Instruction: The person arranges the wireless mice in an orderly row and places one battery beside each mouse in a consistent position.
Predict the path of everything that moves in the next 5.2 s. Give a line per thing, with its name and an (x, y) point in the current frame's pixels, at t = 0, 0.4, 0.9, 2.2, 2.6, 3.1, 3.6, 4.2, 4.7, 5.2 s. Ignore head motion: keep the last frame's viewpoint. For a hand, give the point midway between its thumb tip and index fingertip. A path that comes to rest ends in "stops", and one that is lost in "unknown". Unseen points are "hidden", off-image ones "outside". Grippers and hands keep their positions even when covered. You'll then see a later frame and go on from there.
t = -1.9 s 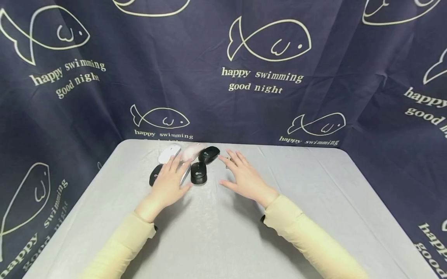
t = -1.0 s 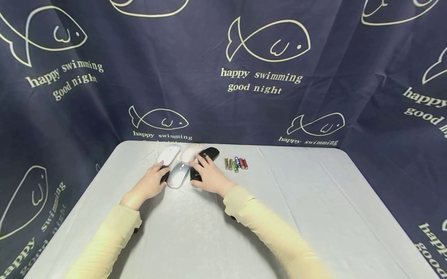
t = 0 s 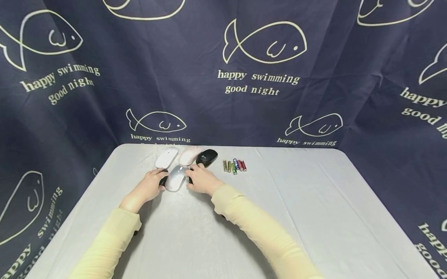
black wireless mouse: (195, 175) (195, 175) (202, 171) (255, 162) (264, 171) (269, 177) (269, 181) stops
right hand: (190, 182) (192, 182) (199, 179) (252, 166) (261, 177) (267, 184) (266, 186) stops

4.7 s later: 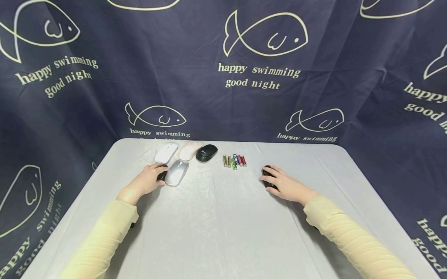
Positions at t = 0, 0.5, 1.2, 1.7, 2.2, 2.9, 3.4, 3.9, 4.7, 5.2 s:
silver wireless mouse: (177, 173) (177, 173) (178, 173) (178, 172) (179, 173) (186, 174) (197, 173) (210, 172) (227, 176) (234, 180)
left hand: (170, 176) (174, 176) (186, 169) (188, 170) (188, 169) (194, 170) (205, 168) (218, 167) (235, 170) (242, 175)

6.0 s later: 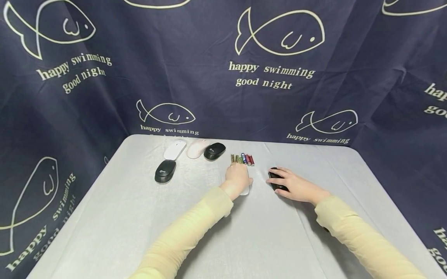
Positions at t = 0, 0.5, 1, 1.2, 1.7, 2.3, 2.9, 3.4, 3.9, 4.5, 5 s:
left hand: (250, 176) (252, 177) (248, 180) (246, 182) (244, 183) (231, 177) (210, 169) (193, 166) (183, 166) (178, 169) (178, 170)

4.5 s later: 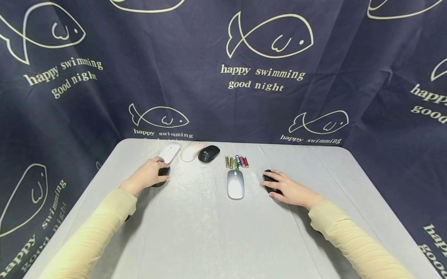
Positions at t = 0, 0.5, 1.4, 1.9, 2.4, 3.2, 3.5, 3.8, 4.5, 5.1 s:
black wireless mouse: (160, 175) (160, 175) (161, 173) (161, 172) (164, 169) (177, 168) (183, 170) (189, 171) (199, 176) (202, 180)
left hand: (172, 173) (171, 173) (170, 171) (172, 170) (176, 165) (188, 164) (194, 165) (200, 167) (209, 173) (212, 178)

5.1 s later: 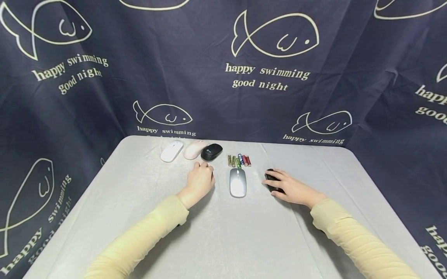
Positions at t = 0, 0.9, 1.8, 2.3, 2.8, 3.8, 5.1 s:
left hand: (215, 176) (216, 176) (216, 179) (214, 167) (215, 154) (222, 146) (222, 151)

